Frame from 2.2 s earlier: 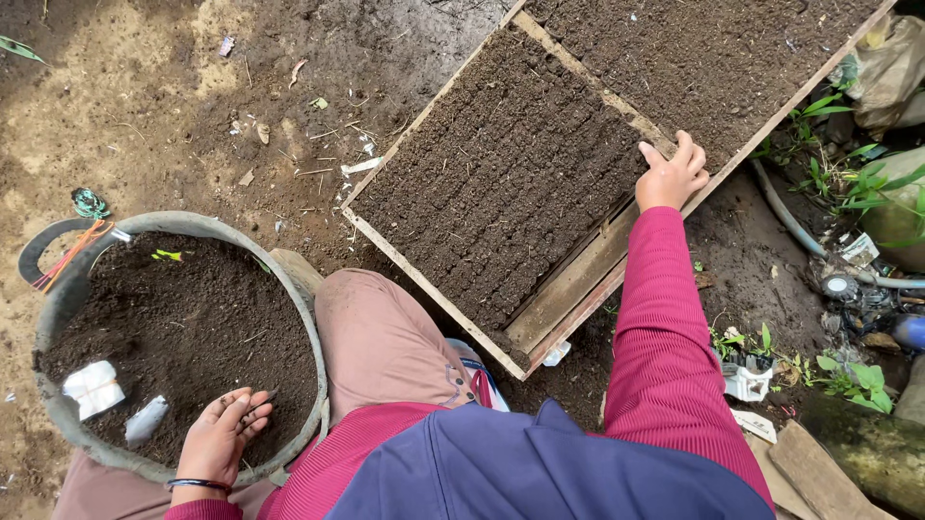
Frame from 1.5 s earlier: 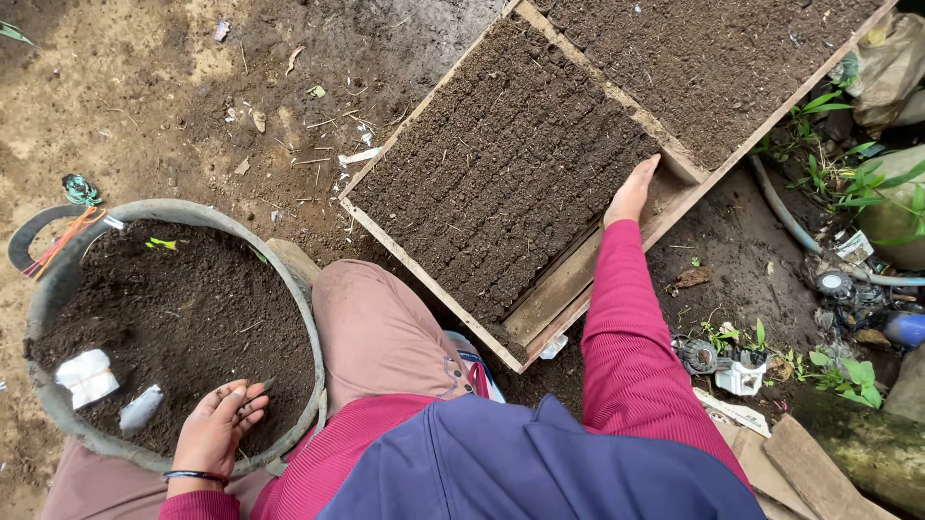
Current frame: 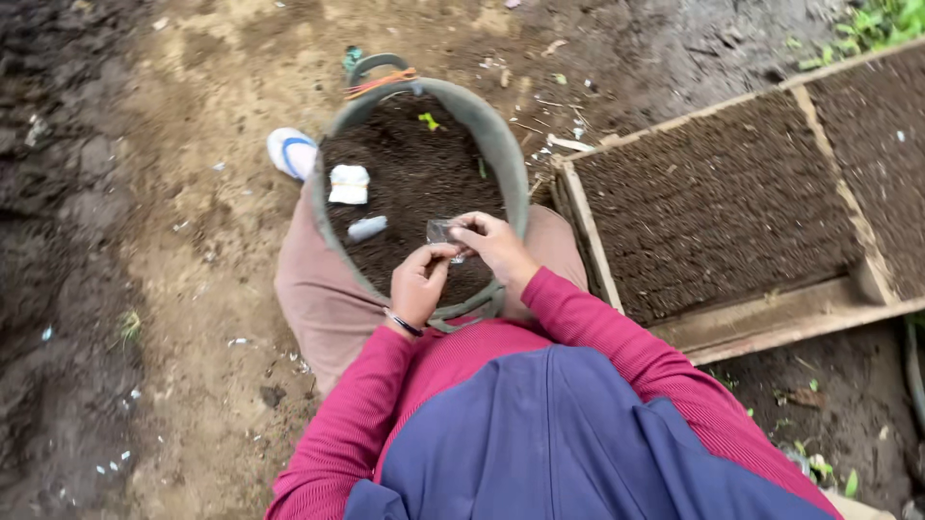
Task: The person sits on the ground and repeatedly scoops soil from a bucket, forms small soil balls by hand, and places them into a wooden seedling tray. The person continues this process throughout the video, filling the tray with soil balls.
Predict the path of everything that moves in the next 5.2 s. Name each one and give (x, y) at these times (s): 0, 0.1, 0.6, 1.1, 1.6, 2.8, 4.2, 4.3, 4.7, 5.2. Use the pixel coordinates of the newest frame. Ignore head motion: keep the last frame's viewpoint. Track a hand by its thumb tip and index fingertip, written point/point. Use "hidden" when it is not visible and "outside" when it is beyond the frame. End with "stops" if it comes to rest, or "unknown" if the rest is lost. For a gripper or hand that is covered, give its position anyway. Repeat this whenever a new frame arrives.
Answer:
small clear plastic seedling bag: (445, 235) (438, 239) (439, 266) (417, 260) (366, 261) (424, 250) (421, 269) (433, 258) (421, 261) (661, 261)
left hand: (446, 259)/(455, 254) (434, 273)/(438, 264) (435, 258)/(432, 255) (413, 263)/(418, 259) (352, 267)/(361, 258) (436, 267)/(430, 262) (437, 277)/(436, 274) (446, 269)/(440, 252) (435, 275)/(422, 250) (357, 229)/(350, 232)
right hand: (455, 229)/(454, 221) (442, 228)/(441, 222) (438, 254)/(432, 245) (409, 274)/(422, 269) (412, 307)/(405, 300) (419, 190)/(417, 206) (432, 200)/(432, 217) (426, 198)/(422, 215) (428, 266)/(419, 256) (659, 271)/(666, 251)

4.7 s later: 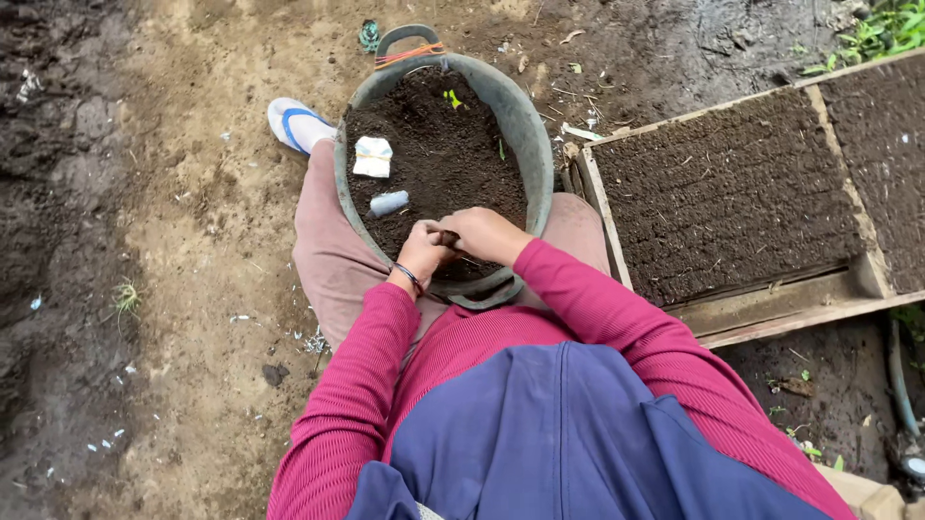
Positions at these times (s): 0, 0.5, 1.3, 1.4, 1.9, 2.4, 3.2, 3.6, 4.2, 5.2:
small clear plastic seedling bag: (447, 238) (687, 248) (667, 321) hidden hidden hidden hidden hidden hidden hidden
small clear plastic seedling bag: hidden hidden (455, 239) (461, 241) (461, 245) (446, 235) (435, 219) (454, 232) (452, 246) (677, 339)
left hand: (459, 254)/(446, 229) (381, 205)/(373, 207) (445, 236)/(449, 227) (454, 241)/(457, 226) (455, 235)/(451, 221) (439, 220)/(435, 225) (459, 239)/(465, 233) (463, 243)/(456, 239) (449, 251)/(449, 237) (464, 215)/(464, 216)
right hand: (456, 243)/(447, 233) (685, 257)/(692, 238) (675, 322)/(666, 315) (683, 313)/(671, 309) (459, 226)/(463, 223) (458, 226)/(460, 228) (465, 196)/(466, 202) (467, 171)/(455, 196) (445, 264)/(446, 239) (675, 341)/(679, 331)

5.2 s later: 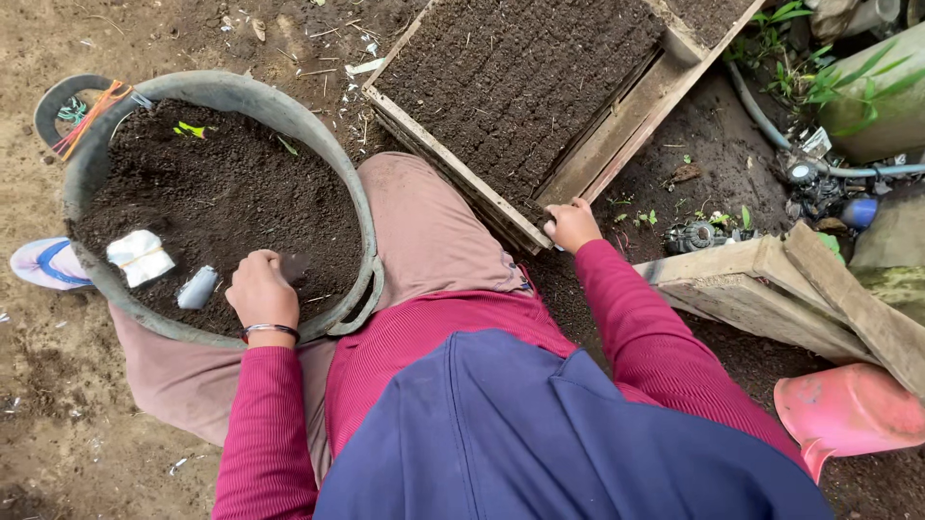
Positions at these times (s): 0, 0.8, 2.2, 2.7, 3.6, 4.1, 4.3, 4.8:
small clear plastic seedling bag: (292, 267) (291, 286) (286, 273) (256, 288) (526, 161) (543, 190) hidden hidden
small clear plastic seedling bag: hidden hidden hidden hidden hidden (291, 285) (319, 278) (289, 291)
left hand: (272, 261)/(274, 261) (280, 279)/(263, 270) (293, 283)/(286, 268) (284, 287)/(275, 278) (178, 295)/(176, 303) (283, 286)/(274, 282) (315, 278)/(312, 273) (267, 284)/(256, 276)
right hand: (549, 223)/(549, 211) (284, 274)/(283, 265) (227, 254)/(232, 254) (199, 277)/(203, 285) (529, 171)/(525, 153) (548, 179)/(541, 174) (522, 166)/(523, 166) (271, 278)/(283, 272)

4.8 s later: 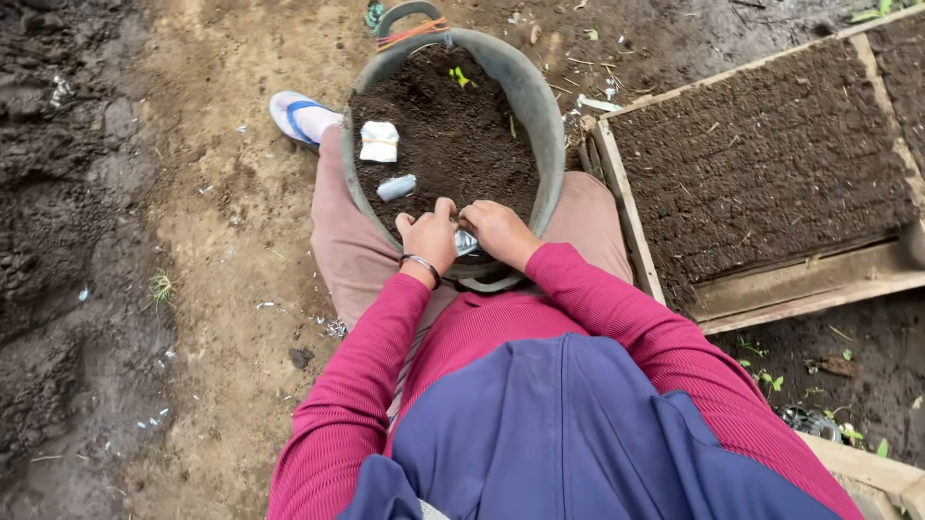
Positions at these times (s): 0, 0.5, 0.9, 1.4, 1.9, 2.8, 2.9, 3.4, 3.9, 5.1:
small clear plastic seedling bag: (464, 241) (443, 220) (429, 204) (449, 219) (451, 224) (723, 243) (736, 287) hidden hidden hidden
small clear plastic seedling bag: hidden hidden hidden hidden hidden (472, 227) (481, 218) (539, 223) (482, 227) (457, 222)
left hand: (451, 226)/(450, 215) (437, 214)/(425, 221) (430, 222)/(437, 215) (461, 237)/(456, 233) (463, 238)/(458, 227) (462, 216)/(458, 209) (471, 209)/(471, 198) (540, 222)/(533, 213) (476, 214)/(477, 203) (451, 224)/(457, 217)
right hand: (460, 224)/(470, 225) (444, 229)/(447, 226) (457, 247)/(475, 220) (450, 169)/(452, 174) (439, 202)/(434, 199) (721, 250)/(722, 235) (737, 296)/(745, 286) (721, 302)/(721, 305) (483, 217)/(489, 216) (464, 227)/(472, 222)

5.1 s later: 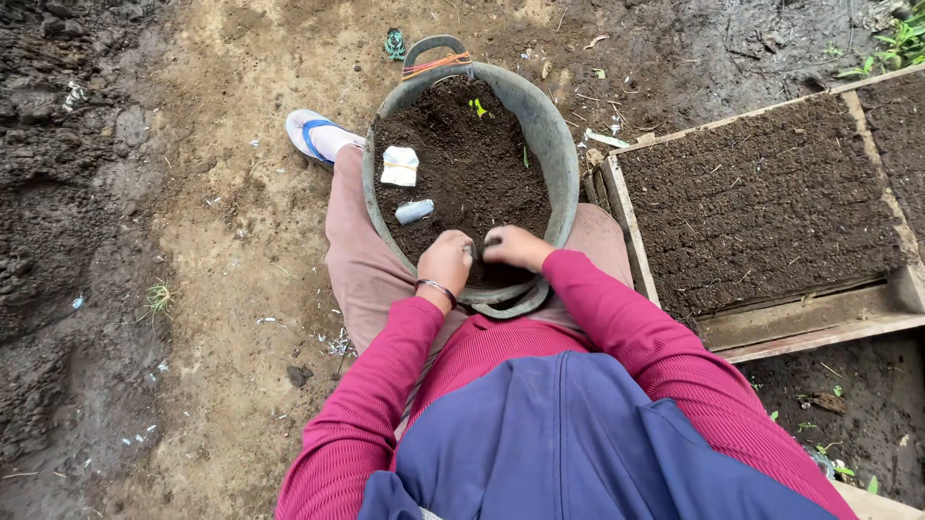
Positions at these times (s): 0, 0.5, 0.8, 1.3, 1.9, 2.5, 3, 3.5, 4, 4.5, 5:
small clear plastic seedling bag: (471, 250) (469, 243) (464, 245) (581, 246) (716, 326) hidden hidden hidden hidden hidden hidden
small clear plastic seedling bag: hidden hidden hidden hidden hidden (487, 254) (463, 260) (454, 233) (463, 227) (472, 244) (473, 260)
left hand: (466, 252)/(471, 246) (477, 260)/(467, 252) (467, 256)/(466, 239) (416, 218)/(405, 210) (418, 216)/(418, 214) (481, 252)/(480, 240) (464, 244)/(458, 244) (441, 238)/(445, 238) (470, 255)/(474, 249) (478, 259)/(468, 252) (469, 263)/(467, 246)
right hand: (477, 256)/(484, 250) (468, 203)/(462, 226) (486, 236)/(462, 220) (573, 251)/(571, 222) (715, 329)/(718, 323) (491, 265)/(491, 240) (485, 249)/(472, 248) (483, 230)/(467, 224) (477, 237)/(481, 238) (479, 193)/(470, 216) (468, 280)/(469, 253)

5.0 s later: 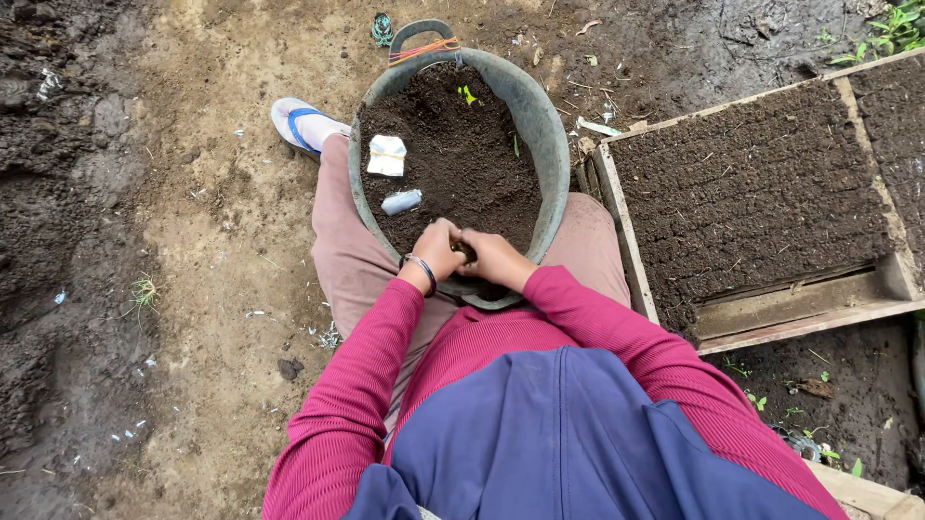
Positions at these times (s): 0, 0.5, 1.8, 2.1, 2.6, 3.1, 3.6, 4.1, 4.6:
small clear plastic seedling bag: (462, 251) (579, 236) hidden hidden hidden hidden hidden hidden hidden
small clear plastic seedling bag: hidden (479, 248) (491, 230) (473, 248) (443, 253) (447, 238) (460, 236) (457, 238) (610, 218)
left hand: (459, 254)/(456, 237) (467, 227)/(466, 232) (493, 230)/(489, 224) (468, 235)/(461, 231) (430, 240)/(438, 248) (444, 239)/(449, 232) (465, 248)/(458, 241) (457, 243)/(463, 228) (414, 205)/(397, 197)
right hand: (457, 272)/(459, 245) (575, 242)/(565, 210) (507, 242)/(506, 208) (473, 230)/(473, 222) (464, 253)/(453, 252) (473, 267)/(471, 253) (461, 181)/(454, 201) (473, 239)/(453, 206) (598, 228)/(601, 203)

